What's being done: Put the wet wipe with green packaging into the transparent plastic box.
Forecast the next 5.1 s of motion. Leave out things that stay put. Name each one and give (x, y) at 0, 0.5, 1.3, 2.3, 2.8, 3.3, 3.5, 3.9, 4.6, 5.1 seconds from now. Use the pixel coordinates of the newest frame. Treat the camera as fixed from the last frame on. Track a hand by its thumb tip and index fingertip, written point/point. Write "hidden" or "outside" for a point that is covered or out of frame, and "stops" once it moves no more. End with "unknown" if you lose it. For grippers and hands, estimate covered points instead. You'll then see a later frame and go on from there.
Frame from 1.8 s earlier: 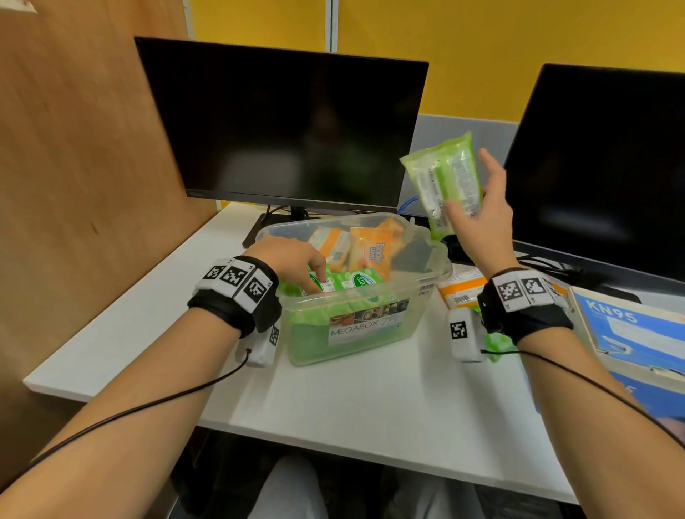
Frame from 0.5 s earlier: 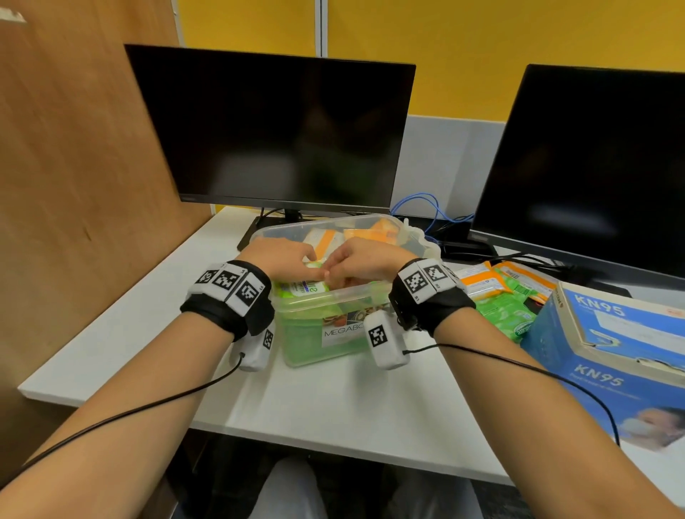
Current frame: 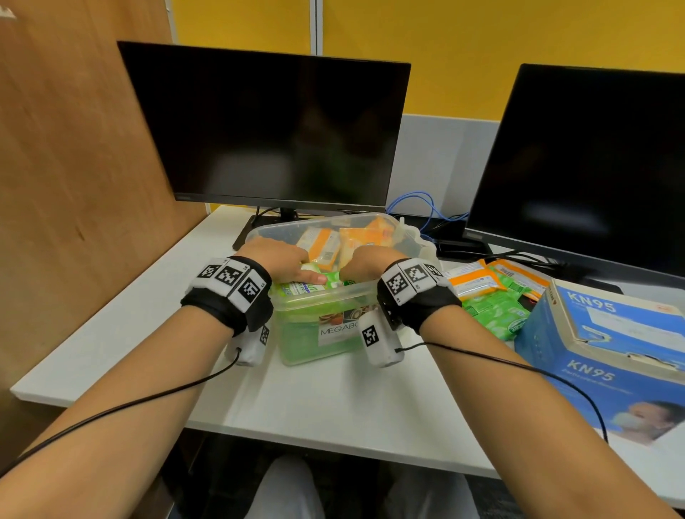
green Sanicare wet wipe pack: (496, 312) (474, 313) (402, 200) (348, 273) (348, 273) (348, 273) (348, 273) (348, 273) hidden hidden
green Sanicare wet wipe pack: (512, 287) (512, 287) (512, 287) (512, 287) (487, 286) (495, 289) (513, 257) (366, 205) (338, 263) (334, 270)
left hand: (328, 280)/(304, 265) (333, 279)/(292, 279) (333, 283)/(317, 263) (332, 280)/(325, 261) (334, 281)/(308, 266) (332, 280)/(316, 260) (325, 270)/(311, 264) (321, 231)/(311, 218) (330, 265)/(321, 244) (338, 287)/(338, 248)
right hand: (341, 270)/(351, 268) (459, 313)/(476, 309) (400, 196)/(418, 196) (348, 233)/(352, 227) (473, 288)/(508, 296) (480, 287)/(485, 291) (491, 271)/(499, 272) (369, 233)/(383, 221) (342, 270)/(361, 249) (339, 280)/(332, 253)

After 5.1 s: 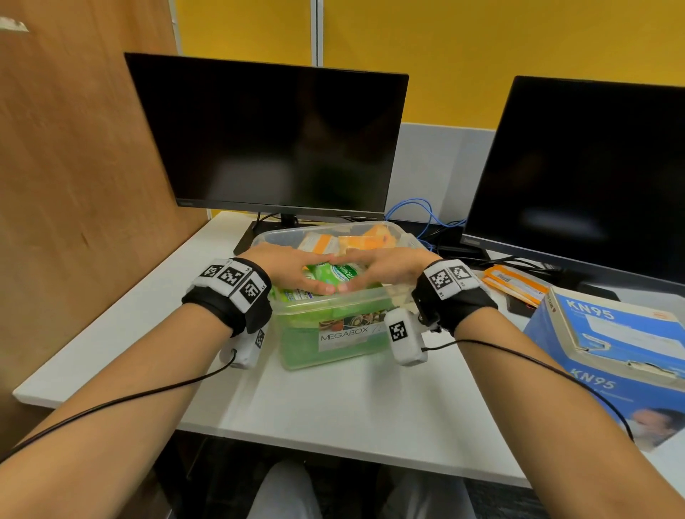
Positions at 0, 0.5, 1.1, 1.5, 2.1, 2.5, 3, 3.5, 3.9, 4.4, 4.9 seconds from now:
transparent plastic box: (340, 301) (348, 297) (390, 287) (379, 287) (382, 287) (383, 289) (383, 289) (383, 289) (383, 289) (383, 289) (357, 288)
green Sanicare wet wipe pack: (334, 275) (415, 265) stops
green Sanicare wet wipe pack: hidden hidden (292, 277) (310, 262) (375, 205) (403, 261) (408, 262) (410, 263) (409, 264) (408, 267) (390, 264)
left hand: (338, 291)/(337, 253) (291, 221)/(293, 217) (290, 270)/(253, 269) unknown
right hand: (338, 285)/(332, 258) (412, 254)/(402, 227) (470, 254)/(459, 225) (460, 257)/(454, 225) (456, 258)/(452, 229) (403, 246)/(411, 239) (389, 260)/(433, 239) (405, 267)/(430, 271) (387, 268)/(420, 268) (402, 241)/(420, 260) (431, 238)/(433, 251)

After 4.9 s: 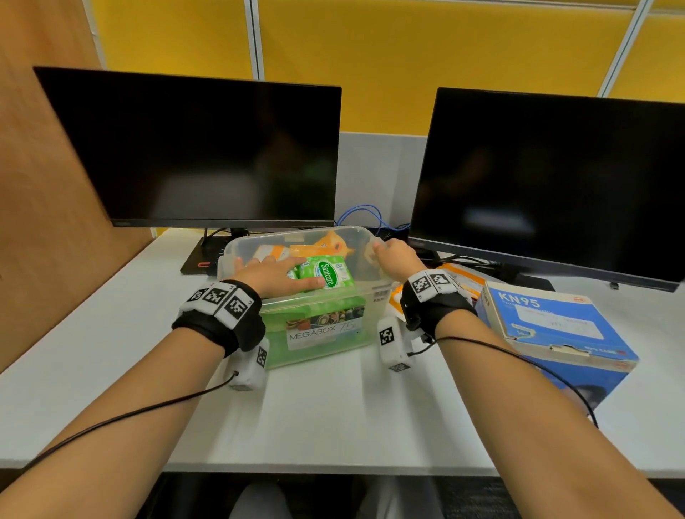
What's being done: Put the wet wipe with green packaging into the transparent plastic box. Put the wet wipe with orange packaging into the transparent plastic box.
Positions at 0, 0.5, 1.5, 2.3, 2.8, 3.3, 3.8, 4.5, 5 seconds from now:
transparent plastic box: (307, 299) (318, 296) (354, 286) (353, 285) (331, 293) (317, 293) stops
green Sanicare wet wipe pack: (322, 274) (274, 267) stops
orange wet wipe pack: hidden hidden hidden (300, 235) (262, 191) (369, 217) (363, 268) (373, 279) (373, 279)
orange wet wipe pack: (398, 301) hidden hidden hidden hidden hidden hidden (421, 282) (424, 276)
left hand: (322, 280)/(303, 258) (287, 221)/(288, 223) (280, 290)/(274, 255) (292, 267)/(297, 270) (247, 174)/(250, 196) (367, 255)/(357, 259) (362, 281)/(365, 276) (368, 289)/(370, 289) (375, 288)/(375, 281)
right hand: (376, 243)/(380, 255) (392, 253)/(398, 245) (422, 247)/(428, 237) (422, 250)/(428, 239) (396, 251)/(403, 248) (378, 227)/(387, 193) (372, 258)/(373, 259) (422, 284)/(429, 275) (391, 302)/(397, 283)

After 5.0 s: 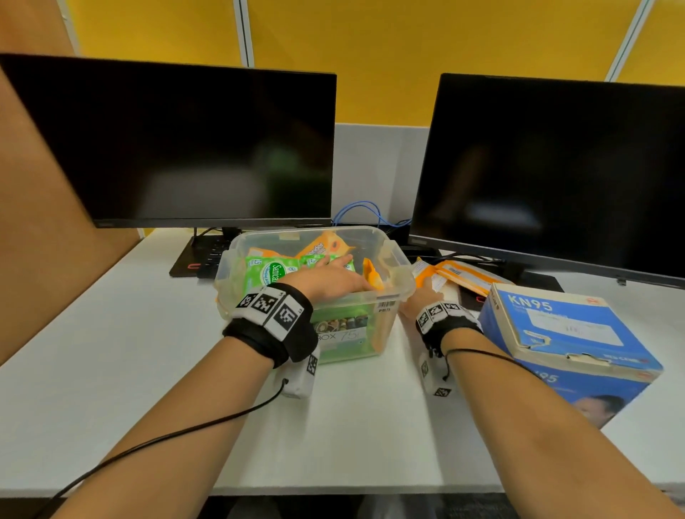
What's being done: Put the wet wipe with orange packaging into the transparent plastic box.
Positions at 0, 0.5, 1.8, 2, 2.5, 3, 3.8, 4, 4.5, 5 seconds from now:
transparent plastic box: (315, 295) (315, 295) (315, 295) (315, 295) (315, 295) (315, 295) (302, 297) (306, 298) (338, 304) (359, 298)
orange wet wipe pack: (426, 276) (416, 283) (376, 246) (363, 266) (354, 279) (351, 276) (368, 291) (368, 291) (368, 291) hidden
left hand: (376, 292)/(375, 283) (369, 293)/(376, 292) (353, 280)/(348, 260) (354, 286)/(349, 245) (354, 281)/(366, 272) (356, 279)/(357, 275) (368, 276)/(333, 302) (316, 254)/(315, 261) (282, 260)/(279, 245) (284, 257)/(293, 262)
right hand: (391, 303)/(398, 283) (400, 296)/(413, 270) (390, 225)/(380, 217) (370, 256)/(371, 258) (369, 275)/(375, 276) (363, 275)/(371, 283) (376, 262)/(381, 236) (380, 254)/(379, 240) (401, 256)/(426, 234) (405, 251)/(428, 228)

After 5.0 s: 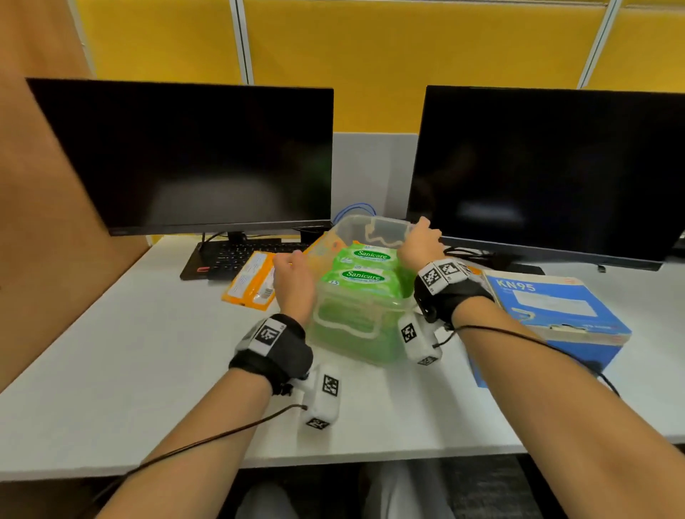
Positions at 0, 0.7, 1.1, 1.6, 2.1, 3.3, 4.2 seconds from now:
transparent plastic box: (361, 291) (373, 285) (374, 284) (376, 282) (345, 299) (335, 306) (333, 287)
orange wet wipe pack: (254, 280) (280, 265) (326, 235) (319, 261) (336, 195) (318, 243) (419, 220)
orange wet wipe pack: (321, 253) (321, 253) (332, 248) (329, 239) (341, 176) (342, 232) (342, 232)
left hand: (293, 253)/(301, 259) (276, 267)/(252, 269) (320, 253)/(317, 257) (321, 260)/(314, 235) (315, 192)/(309, 187) (288, 215)/(309, 229) (349, 215)/(351, 221)
right hand: (401, 245)/(422, 224) (411, 240)/(417, 227) (415, 242)/(419, 225) (415, 242)/(425, 226) (379, 250)/(395, 239) (366, 248)/(370, 213) (461, 289)/(461, 294)

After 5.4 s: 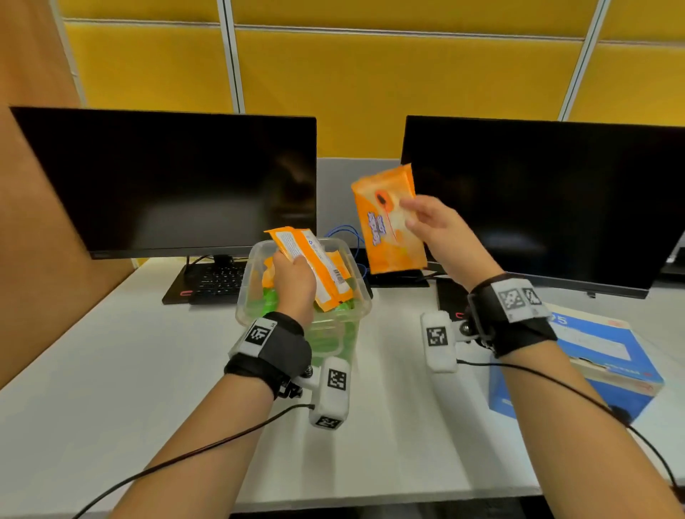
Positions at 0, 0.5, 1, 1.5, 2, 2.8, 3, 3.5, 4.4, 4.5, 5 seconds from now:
orange wet wipe pack: (312, 268) (310, 265) (308, 262) (222, 166) (312, 264) (307, 269) (315, 274) (315, 279) (281, 249) (280, 242) (270, 219)
orange wet wipe pack: (390, 219) (324, 262) (317, 255) (312, 267) (314, 282) hidden hidden hidden (305, 269) stops
left hand: (298, 256)/(294, 246) (315, 242)/(311, 237) (276, 237)/(276, 233) (182, 184)/(186, 171) (270, 249)/(277, 239) (287, 257)/(268, 229) (317, 281)/(309, 247) (308, 285)/(309, 258) (270, 241)/(281, 191) (274, 239)/(280, 190) (276, 241)/(272, 244)
right hand: (407, 217)/(402, 199) (330, 265)/(341, 234) (336, 252)/(343, 242) (338, 268)/(344, 253) (332, 251)/(329, 247) (334, 259)/(331, 238) (336, 265)/(330, 244) (317, 287)/(323, 268) (321, 283)/(323, 254) stops

